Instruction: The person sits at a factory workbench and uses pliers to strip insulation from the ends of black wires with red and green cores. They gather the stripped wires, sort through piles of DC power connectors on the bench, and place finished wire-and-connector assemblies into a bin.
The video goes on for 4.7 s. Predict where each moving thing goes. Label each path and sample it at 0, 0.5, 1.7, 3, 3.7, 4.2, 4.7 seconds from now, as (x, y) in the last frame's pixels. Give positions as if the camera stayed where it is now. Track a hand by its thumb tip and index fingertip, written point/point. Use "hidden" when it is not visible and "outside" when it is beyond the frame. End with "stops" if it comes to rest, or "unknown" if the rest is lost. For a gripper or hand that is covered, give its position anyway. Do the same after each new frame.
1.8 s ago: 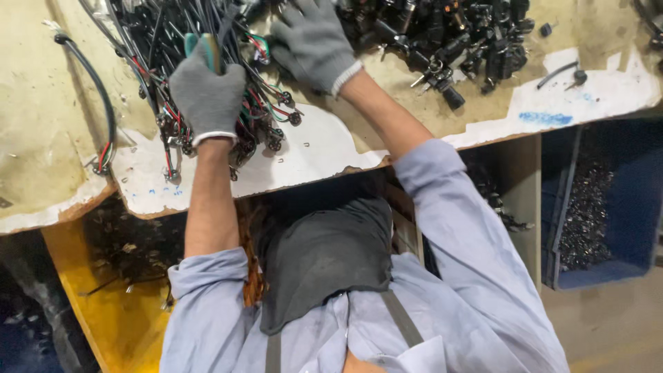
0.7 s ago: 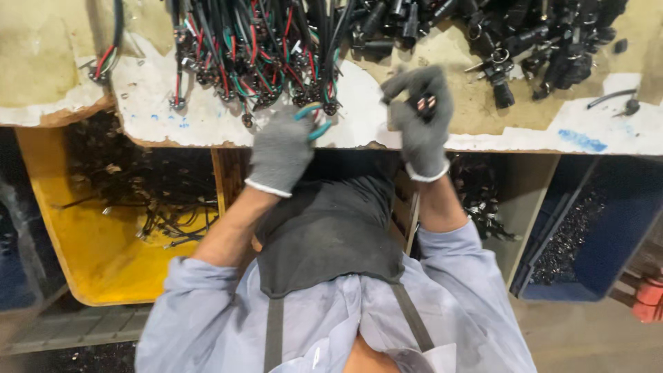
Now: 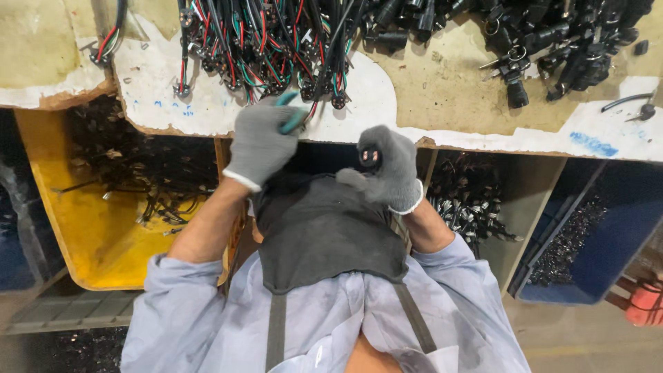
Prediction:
teal-handled pliers: (291, 111) (319, 159) (292, 116) (250, 118) (175, 166) (359, 171) (310, 110)
black key switch barrel: (370, 157) (356, 176) hidden hidden hidden hidden hidden
black cable with red and green cores: (327, 62) (352, 100) hidden hidden hidden hidden hidden
black cable with red and green cores: hidden hidden (327, 64) (314, 77) (351, 103) (208, 183) hidden
left hand: (306, 125)/(309, 113) (339, 173)/(345, 154) (308, 124)/(307, 109) (297, 141)/(296, 118) (290, 175)/(295, 156) (370, 180)/(369, 162) (312, 119)/(313, 107)
right hand: (348, 166)/(366, 151) (330, 201)/(331, 155) (387, 107)/(390, 87) (352, 172)/(348, 156) (334, 195)/(351, 170) (334, 221)/(331, 201) (409, 6)/(436, 1)

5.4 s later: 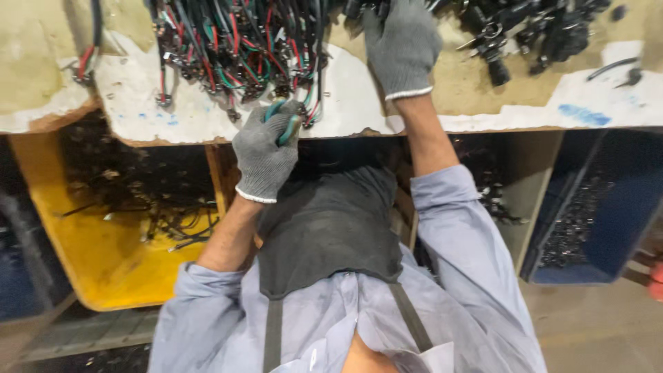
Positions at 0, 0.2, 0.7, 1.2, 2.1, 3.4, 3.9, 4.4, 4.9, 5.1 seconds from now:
teal-handled pliers: (282, 120) (266, 128) (326, 123) (287, 94) (279, 108) (274, 113) (293, 110) (263, 112) (190, 155) (259, 206)
black key switch barrel: hidden hidden (435, 78) (348, 74) (359, 110) (342, 108) (369, 150) (362, 155) (346, 166) hidden
black cable with red and green cores: hidden hidden hidden hidden hidden (322, 55) (316, 66) (311, 64) (349, 93) (321, 114)
left hand: (299, 120)/(294, 104) (278, 126)/(278, 113) (330, 133)/(331, 122) (316, 107)/(306, 94) (317, 114)/(316, 116) (287, 118)/(283, 104) (284, 125)/(290, 107) (300, 132)/(301, 112) (263, 168)/(260, 141) (306, 224)/(314, 201)
right hand: (362, 0)/outside (374, 10)/outside (434, 71)/(446, 45) (326, 73)/(337, 74) (339, 117)/(337, 120) (319, 116)/(326, 95) (343, 150)/(360, 137) (331, 164)/(351, 144) (320, 189)/(327, 157) (328, 190)/(329, 179)

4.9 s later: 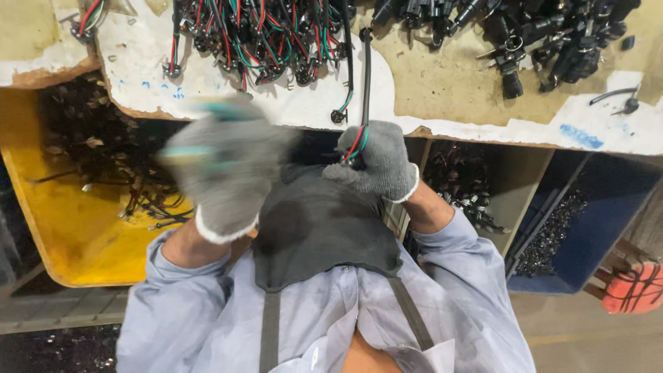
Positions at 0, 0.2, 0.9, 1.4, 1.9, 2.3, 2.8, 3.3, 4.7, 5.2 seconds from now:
teal-handled pliers: (205, 135) (265, 194) (308, 104) (309, 99) (308, 131) (258, 187) (309, 21) (307, 15) (329, 90) (311, 142)
black cable with red and green cores: (367, 88) (335, 106) hidden hidden hidden hidden hidden hidden hidden hidden
black key switch barrel: hidden hidden hidden (450, 31) (349, 159) hidden hidden hidden hidden hidden
black cable with red and green cores: (348, 54) (348, 54) (338, 51) (331, 44) (351, 82) (342, 106) hidden hidden hidden hidden
black key switch barrel: hidden hidden hidden hidden hidden hidden hidden hidden (378, 145) (359, 166)
black cable with red and green cores: hidden hidden hidden hidden hidden hidden hidden hidden (356, 46) (376, 94)
left hand: (278, 156)/(279, 127) (311, 217)/(321, 194) (329, 123)/(322, 114) (310, 108)/(312, 96) (336, 150)/(339, 126) (310, 203)/(311, 192) (329, 40)/(298, 45) (323, 33)/(306, 36) (326, 103)/(333, 90) (326, 159)/(331, 135)
right hand: (325, 183)/(336, 151) (330, 184)/(333, 172) (387, 91)/(380, 69) (450, 1)/outside (326, 187)/(334, 136) (320, 193)/(327, 173) (324, 185)/(330, 167) outside (354, 139)/(373, 133) (328, 181)/(345, 151)

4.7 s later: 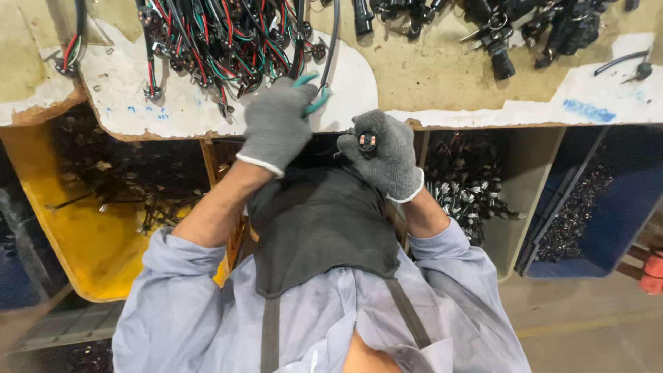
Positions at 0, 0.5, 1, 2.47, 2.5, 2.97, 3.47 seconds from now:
teal-handled pliers: (312, 91) (288, 148) (345, 276) (189, 166) (151, 180) (319, 121) (303, 91)
black key switch barrel: (367, 142) (347, 166) hidden hidden hidden hidden hidden
black cable with red and green cores: (333, 44) (356, 91) (254, 147) hidden hidden hidden hidden
black cable with red and green cores: hidden (300, 52) (300, 52) (327, 89) (325, 89) (214, 151) hidden
left hand: (310, 105)/(315, 91) (306, 164)/(308, 139) (355, 265)/(356, 250) (265, 170)/(260, 148) (248, 178)/(242, 155) (344, 157)/(346, 138) (316, 107)/(308, 93)
right hand: (342, 138)/(360, 130) (316, 184)/(332, 151) (324, 210)/(314, 182) (312, 178)/(323, 154) (314, 175)/(320, 158) (325, 210)/(327, 186) unknown

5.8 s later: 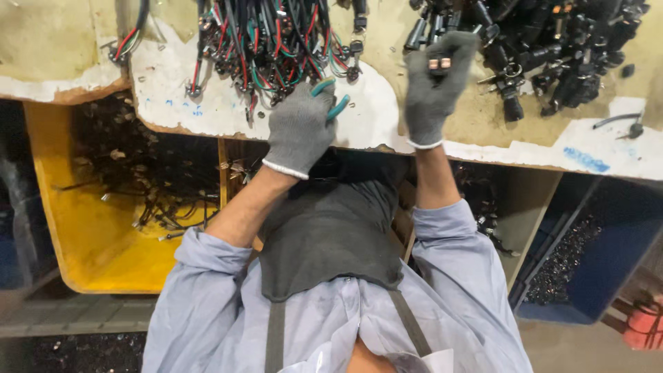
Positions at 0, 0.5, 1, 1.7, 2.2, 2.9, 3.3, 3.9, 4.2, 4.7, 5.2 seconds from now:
teal-handled pliers: (330, 98) (280, 96) (329, 126) (314, 148) (310, 288) (228, 104) (319, 112) (309, 102) (256, 95) (234, 141) (355, 137)
black key switch barrel: (440, 64) hidden hidden (357, 175) hidden hidden hidden hidden hidden hidden hidden
black cable with red and green cores: hidden hidden (335, 77) (349, 105) (301, 139) (301, 180) hidden hidden hidden hidden hidden
black key switch barrel: hidden hidden hidden hidden hidden hidden hidden (421, 93) (396, 123) (361, 168) hidden
black cable with red and green cores: hidden hidden hidden hidden hidden hidden (346, 68) (344, 62) (338, 73) (354, 94) (223, 163)
left hand: (331, 107)/(328, 91) (300, 104)/(295, 98) (322, 134)/(332, 122) (349, 163)/(350, 135) (333, 295)/(346, 283) (277, 111)/(276, 103) (332, 122)/(319, 116) (326, 122)/(323, 102) (307, 134)/(309, 110) (301, 164)/(298, 143) (376, 167)/(377, 147)

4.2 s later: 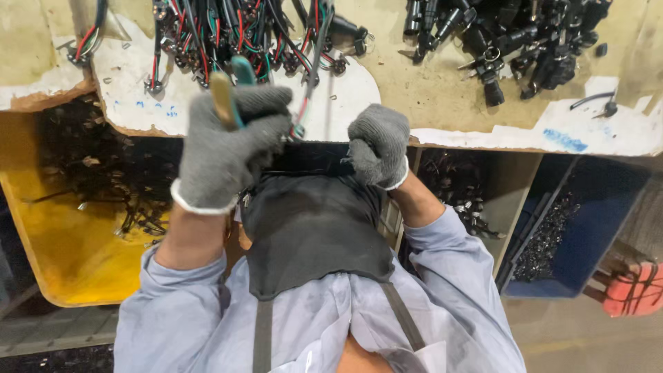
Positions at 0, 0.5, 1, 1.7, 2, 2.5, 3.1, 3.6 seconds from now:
teal-handled pliers: (231, 91) (210, 141) (338, 129) (285, 94) (229, 101) (296, 148) (300, 158) (305, 151)
black key switch barrel: (379, 113) (346, 160) hidden hidden hidden hidden hidden hidden
black cable with red and green cores: (316, 64) (334, 85) (203, 164) hidden hidden hidden hidden hidden
black key switch barrel: (347, 31) (347, 31) (347, 31) (397, 42) (351, 146) (341, 172) (345, 188) (349, 184)
black cable with red and green cores: hidden hidden hidden (278, 41) (272, 55) (293, 97) (298, 109) (311, 104)
left hand: (287, 129)/(288, 104) (283, 161)/(279, 139) (360, 159)/(361, 138) (304, 110)/(288, 103) (280, 126)/(276, 111) (317, 174)/(315, 163) (332, 182)/(329, 168) (332, 176)/(326, 172)
right hand: (350, 136)/(357, 137) (321, 173)/(333, 151) (314, 220)/(318, 196) (396, 15)/outside (326, 150)/(346, 138) (328, 175)/(335, 154) (327, 221)/(319, 166) (329, 217)/(333, 166)

